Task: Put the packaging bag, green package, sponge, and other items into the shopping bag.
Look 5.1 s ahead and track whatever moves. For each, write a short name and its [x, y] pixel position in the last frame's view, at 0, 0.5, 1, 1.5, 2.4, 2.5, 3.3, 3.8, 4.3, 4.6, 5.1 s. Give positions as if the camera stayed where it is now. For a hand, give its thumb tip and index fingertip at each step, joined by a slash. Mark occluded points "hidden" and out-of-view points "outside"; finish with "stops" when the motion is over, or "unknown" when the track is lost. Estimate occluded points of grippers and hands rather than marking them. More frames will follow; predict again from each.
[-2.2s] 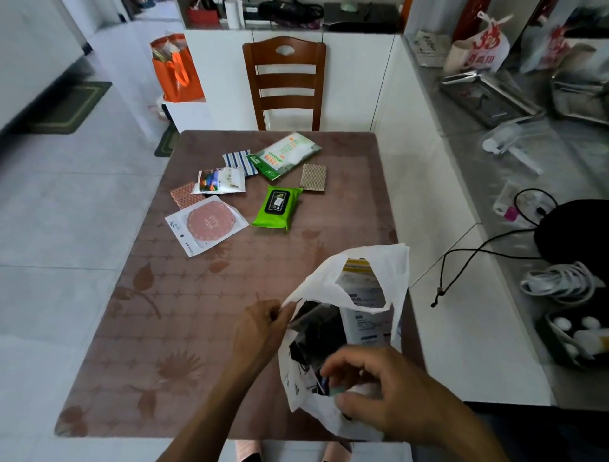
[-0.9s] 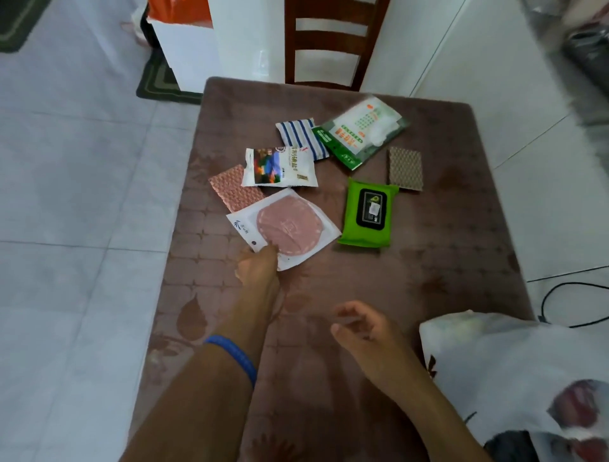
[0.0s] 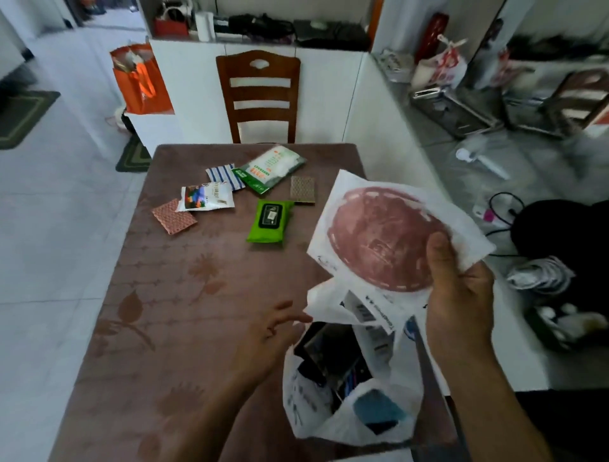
white plastic shopping bag: [352, 371] [369, 370] [360, 359] [352, 357] [340, 356] [392, 312] [392, 312] [392, 312] [392, 312] [392, 312] [342, 360]
white packet with round pink pad: [392, 243] [360, 381] [362, 374] [360, 347] [368, 338] [373, 344] [373, 344] [373, 344] [373, 344] hidden hidden
green wet wipes pack: [270, 221] [270, 221] [270, 221] [270, 221] [270, 221] [270, 221] [270, 221] [268, 216] [245, 234] [328, 262] [363, 330]
left hand: [303, 329]/[309, 316] [323, 340]/[340, 325] [330, 327]/[331, 309] [327, 320]/[343, 310] [347, 295]/[339, 269] [340, 305]/[328, 262] [190, 229]/[177, 225] [229, 271]/[214, 247] [234, 296]/[229, 288] [299, 292]/[300, 293] [327, 271]/[346, 234]
right hand: [434, 234]/[421, 233] [377, 348]/[370, 343] [392, 352]/[387, 344] [383, 349]/[394, 331] [378, 330]/[407, 355] [356, 301]/[383, 331] [251, 212]/[266, 203] [254, 227]/[279, 203] [232, 226]/[232, 227] [320, 282]/[324, 248] [353, 339]/[380, 311]

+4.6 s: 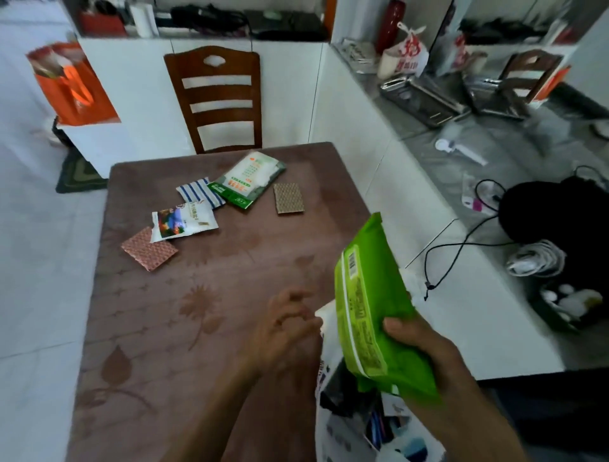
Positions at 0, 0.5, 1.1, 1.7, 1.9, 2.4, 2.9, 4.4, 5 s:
white plastic shopping bag: [366, 410] [377, 382] [364, 350] [364, 350] [364, 350] [364, 350] [364, 350] [338, 360] [351, 358]
green wet wipes pack: [379, 310] [399, 356] [412, 327] stops
pink sponge: [148, 249] [148, 249] [148, 249] [148, 249] [146, 245] [213, 291] [208, 275] [385, 355] [385, 355]
gold sponge: [288, 198] [288, 198] [288, 198] [288, 198] [288, 198] [288, 198] [250, 218] [430, 379] [417, 369]
left hand: [328, 331]/[327, 330] [353, 301]/[369, 259] [283, 270]/[284, 255] [154, 251]/[147, 259] [160, 239]/[143, 253] [218, 288]/[211, 288] [209, 278]/[207, 276] [358, 322]/[358, 308] [383, 265]/[387, 289]
right hand: [407, 359]/[367, 290] [396, 374]/[411, 332] [346, 279]/[339, 272] [234, 226]/[235, 222] [267, 214]/[272, 221] [282, 203]/[300, 202] [242, 222]/[248, 224] [446, 376]/[445, 353] [428, 394]/[432, 380]

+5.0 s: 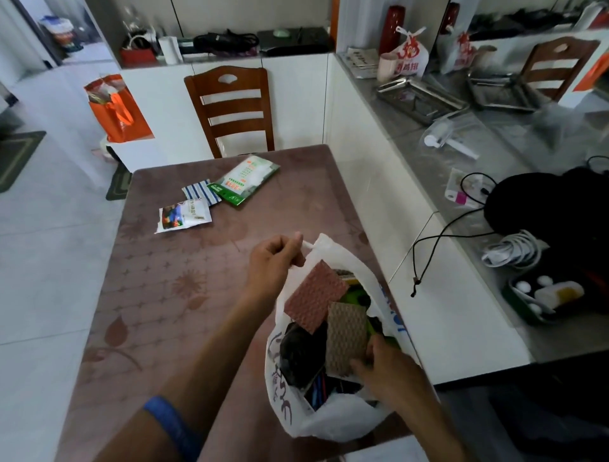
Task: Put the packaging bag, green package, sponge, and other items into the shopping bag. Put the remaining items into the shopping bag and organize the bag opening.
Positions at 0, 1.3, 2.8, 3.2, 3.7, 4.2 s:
white plastic shopping bag: [333, 348] [318, 357] hidden hidden hidden hidden
white salt packet with colorful picture: [184, 215] [184, 215] [192, 214] [181, 239] [177, 269] [155, 255]
blue and white striped sponge: [202, 192] [202, 192] [202, 192] [195, 191] [171, 184] [171, 184]
left hand: [301, 239]/[303, 260] [301, 252]/[303, 260] [186, 226]/[181, 206] [183, 243]/[168, 240] [180, 270]/[161, 262] [159, 244]/[140, 249]
right hand: [348, 360]/[361, 352] [307, 352]/[313, 333] [213, 191]/[213, 177] [190, 203]/[200, 195] [190, 210]/[201, 195] [160, 208]/[166, 172]

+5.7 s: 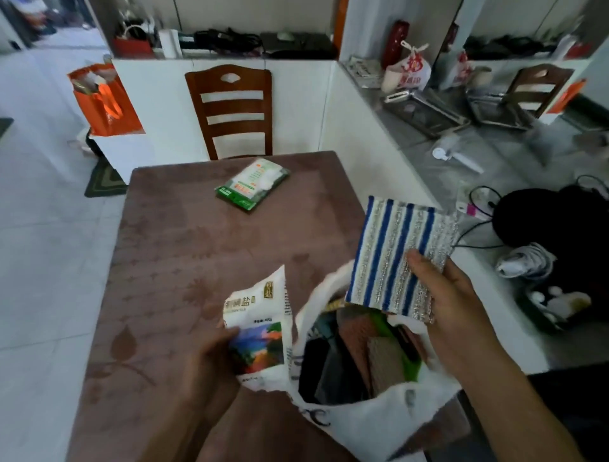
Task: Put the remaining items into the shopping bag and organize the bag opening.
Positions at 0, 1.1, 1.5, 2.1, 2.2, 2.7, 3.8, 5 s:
white plastic shopping bag: [366, 371] [355, 370] [345, 370] [338, 313] [317, 309] [321, 329] stops
white salt packet with colorful picture: [260, 333] [301, 298] [301, 298] [301, 298] [301, 298] [301, 298] hidden hidden
blue and white striped sponge: [402, 257] [360, 349] [320, 295] stops
left hand: [247, 333]/[266, 313] [330, 304]/[326, 286] [315, 283]/[321, 297] [287, 232]/[300, 251] [265, 252]/[274, 276] [231, 244]/[240, 261] [237, 280]/[213, 245] [250, 224]/[249, 200]
right hand: [414, 263]/[402, 239] [380, 348]/[376, 337] [431, 401]/[402, 365] [480, 246]/[479, 251] [455, 245]/[451, 249] [351, 212]/[342, 210] [252, 209]/[246, 188] [264, 132]/[252, 136]

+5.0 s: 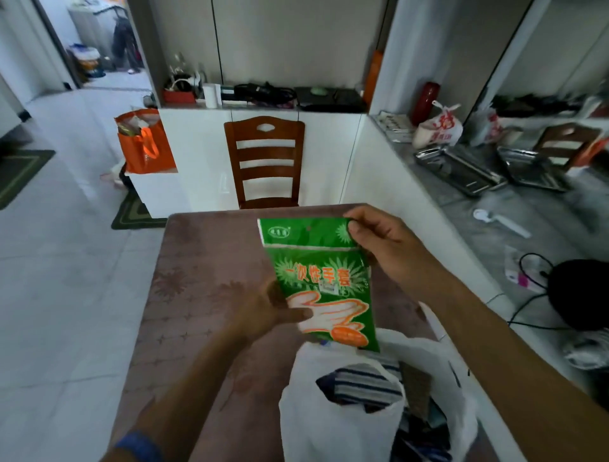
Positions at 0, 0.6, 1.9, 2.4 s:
white plastic shopping bag: [376, 405] [370, 411] [334, 379] [313, 314]
green and white disposable gloves pack: [322, 284] [528, 282] [390, 394] [390, 394]
left hand: [313, 311]/[311, 283] [432, 438]/[393, 386] [280, 327]/[297, 334] [244, 239]/[265, 244]
right hand: [346, 226]/[336, 232] [464, 312]/[466, 291] [463, 299]/[461, 312] [427, 220]/[419, 223]

